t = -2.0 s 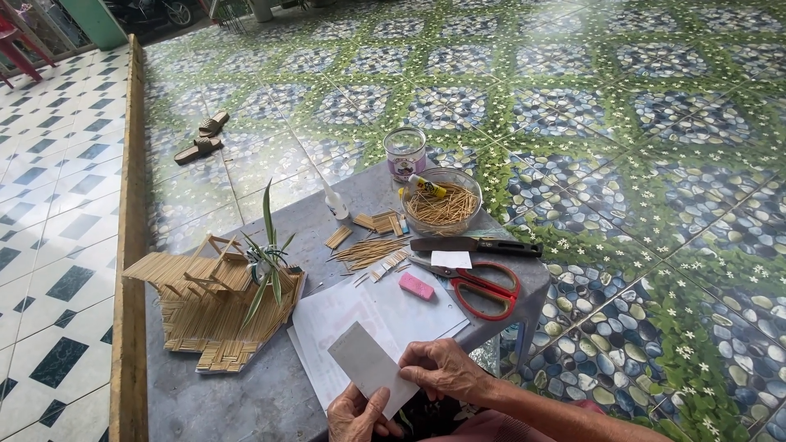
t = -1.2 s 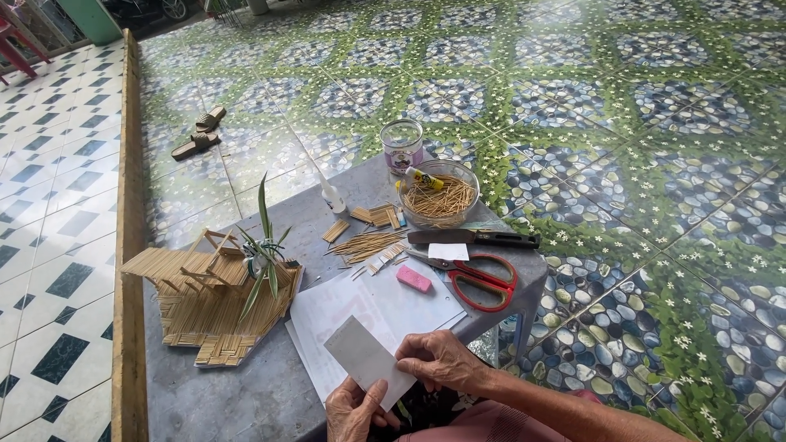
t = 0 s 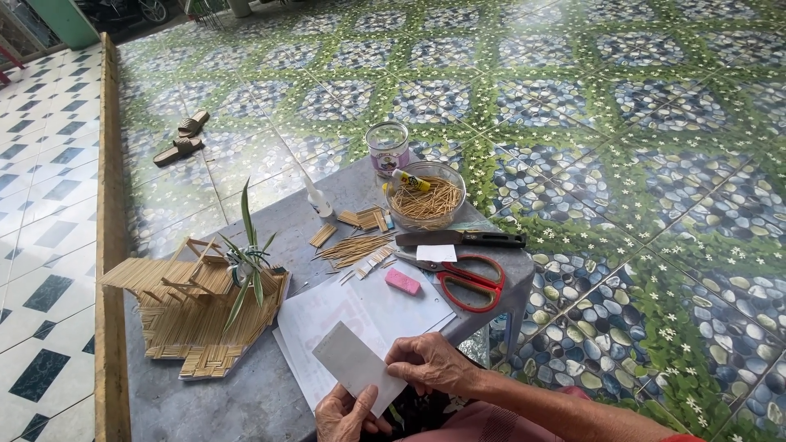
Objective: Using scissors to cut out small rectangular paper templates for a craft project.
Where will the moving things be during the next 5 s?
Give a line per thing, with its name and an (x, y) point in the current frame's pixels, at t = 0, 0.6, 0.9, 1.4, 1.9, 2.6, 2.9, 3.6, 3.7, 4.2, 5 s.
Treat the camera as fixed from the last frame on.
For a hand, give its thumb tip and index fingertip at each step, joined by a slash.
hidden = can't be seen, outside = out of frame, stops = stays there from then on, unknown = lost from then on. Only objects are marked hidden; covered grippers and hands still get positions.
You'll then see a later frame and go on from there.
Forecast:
white rectangular paper card: (359, 367) (358, 367) (359, 367) (358, 367) (357, 368) (357, 367) (357, 367) (356, 368) (357, 369) (357, 369) (331, 370)
red-handled scissors: (451, 271) (451, 271) (451, 271) (451, 271) (451, 271) (450, 273) (450, 273) (443, 337) (435, 353) (421, 372) (440, 356)
left hand: (375, 386)/(374, 374) (375, 385)/(373, 373) (375, 385)/(373, 374) (374, 384)/(376, 373) (371, 384)/(374, 376) (371, 385)/(375, 382) (370, 386)/(374, 381) (369, 384)/(373, 377) (369, 386)/(374, 375) (371, 385)/(373, 383) (348, 393)/(348, 375)
right hand: (387, 369)/(387, 371) (387, 369)/(387, 372) (387, 368)/(387, 372) (386, 370)/(387, 372) (397, 366)/(396, 368) (469, 294)/(467, 267) (472, 290)/(470, 270) (468, 379)/(455, 356) (458, 394)/(445, 373) (438, 414)/(424, 392) (449, 387)/(440, 370)

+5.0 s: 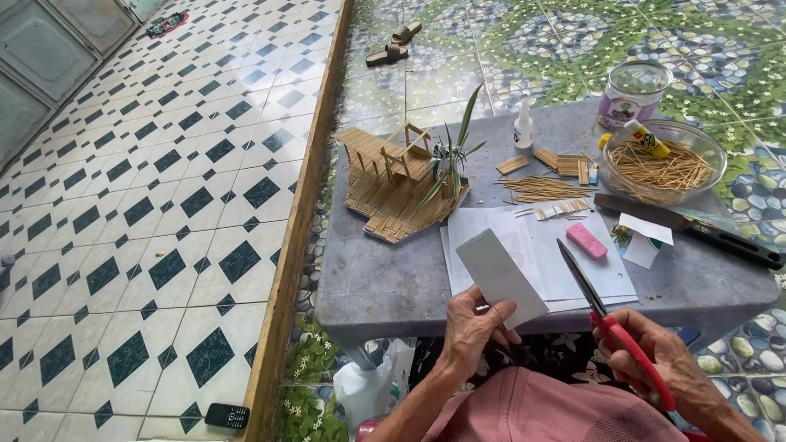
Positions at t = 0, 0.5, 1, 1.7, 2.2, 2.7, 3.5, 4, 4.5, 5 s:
white rectangular paper card: (501, 277) (450, 263) (456, 265) (458, 265) (459, 267) (462, 268) stops
red-handled scissors: (609, 324) (583, 340) (573, 350) stops
left hand: (513, 303)/(512, 290) (478, 285)/(478, 282) (486, 290)/(481, 290) (497, 295)/(494, 318) (498, 295)/(496, 325) (502, 297)/(498, 328) (505, 298)/(500, 335) stops
right hand: (608, 355)/(597, 337) (583, 381)/(580, 347) (573, 387)/(573, 360) (571, 384)/(577, 364) (574, 383)/(570, 359) (576, 387)/(571, 357) (574, 390)/(570, 356) (572, 392)/(567, 356) (572, 391)/(567, 355) (573, 384)/(572, 359)

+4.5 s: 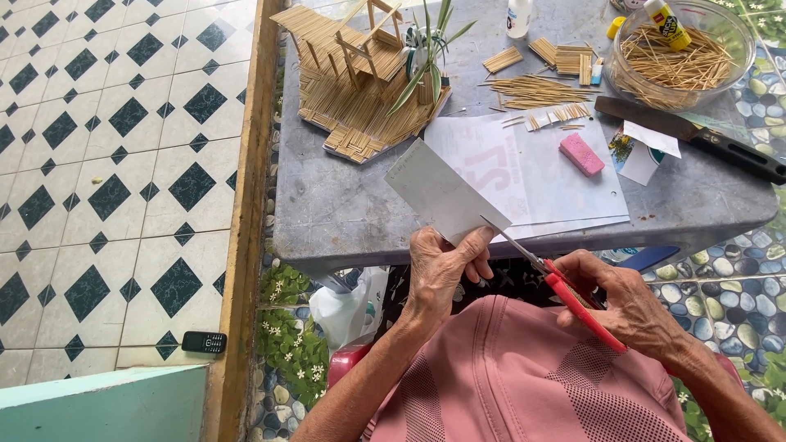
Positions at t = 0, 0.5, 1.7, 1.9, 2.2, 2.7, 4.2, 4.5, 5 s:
white rectangular paper card: (446, 194) (446, 197) (408, 182) (423, 186) (423, 187) (409, 183) (433, 193) stops
red-handled scissors: (554, 280) (555, 279) (558, 250) (549, 206) (550, 206) (543, 255) (539, 262) stops
left hand: (493, 229)/(487, 264) (494, 230)/(491, 265) (452, 207)/(458, 234) (460, 211)/(461, 239) (462, 210)/(464, 238) (453, 205)/(468, 222) (475, 216)/(486, 236) stops
right hand: (554, 318)/(551, 280) (555, 310)/(557, 284) (560, 280)/(562, 255) (554, 224)/(560, 203) (559, 228)/(564, 212) (543, 298)/(547, 266) (539, 300)/(541, 267) (537, 297)/(542, 269) (536, 293)/(543, 270)

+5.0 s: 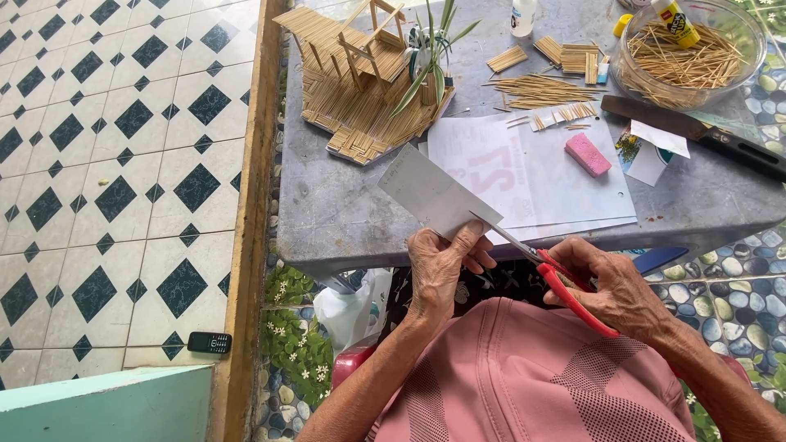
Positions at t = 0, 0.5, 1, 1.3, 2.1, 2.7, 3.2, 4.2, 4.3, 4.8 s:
white rectangular paper card: (438, 196) (440, 195) (446, 191) (442, 194) (453, 199) (454, 202) (459, 203) (461, 210) stops
left hand: (481, 221)/(492, 244) (479, 223)/(490, 239) (458, 212)/(458, 204) (457, 213)/(454, 211) (469, 220)/(463, 223) (469, 221)/(464, 222) (473, 224)/(472, 222) (456, 215)/(449, 194) (456, 214)/(450, 194) (461, 217)/(458, 203)

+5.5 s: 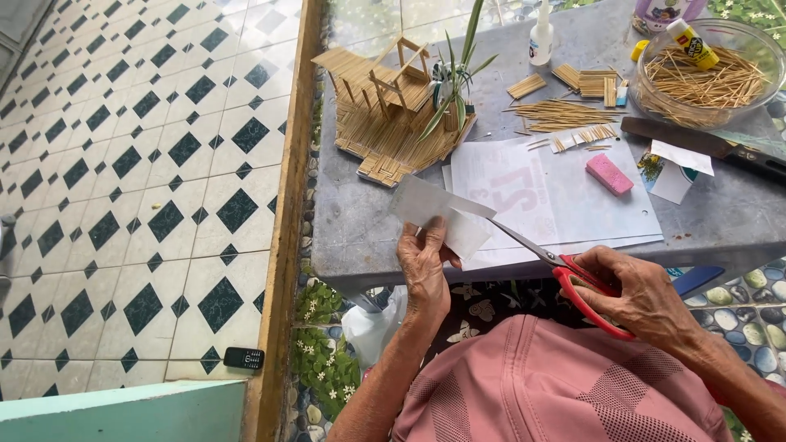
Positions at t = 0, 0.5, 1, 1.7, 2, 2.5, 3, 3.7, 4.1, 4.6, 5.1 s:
white rectangular paper card: (440, 217) (422, 211) (526, 280) (534, 278) (487, 232) (459, 216) (461, 217) (450, 221) (460, 223) (470, 225) (471, 227)
red-handled scissors: (564, 269) (602, 274) (590, 219) (580, 212) (555, 197) (536, 208) (526, 206) stops
single wooden toothpick: hidden hidden hidden hidden hidden hidden hidden (533, 173) (510, 234) (504, 241) (508, 236)
left hand: (440, 221)/(431, 206) (422, 220)/(423, 204) (510, 257)/(495, 280) (511, 248)/(520, 267) (480, 237)/(481, 245) (470, 227)/(465, 222) (474, 236)/(472, 221) (470, 235)/(464, 229) (478, 236)/(469, 229) (489, 240)/(480, 231) (490, 241)/(479, 231)
right hand: (569, 288)/(570, 272) (597, 312)/(607, 288) (562, 258)/(571, 235) (561, 260)/(569, 231) (551, 224)/(558, 203) (550, 189)/(551, 180) (558, 117)/(563, 118) (530, 168)/(530, 161) (504, 232)/(505, 224) (498, 241)/(502, 233) (500, 239)/(506, 229)

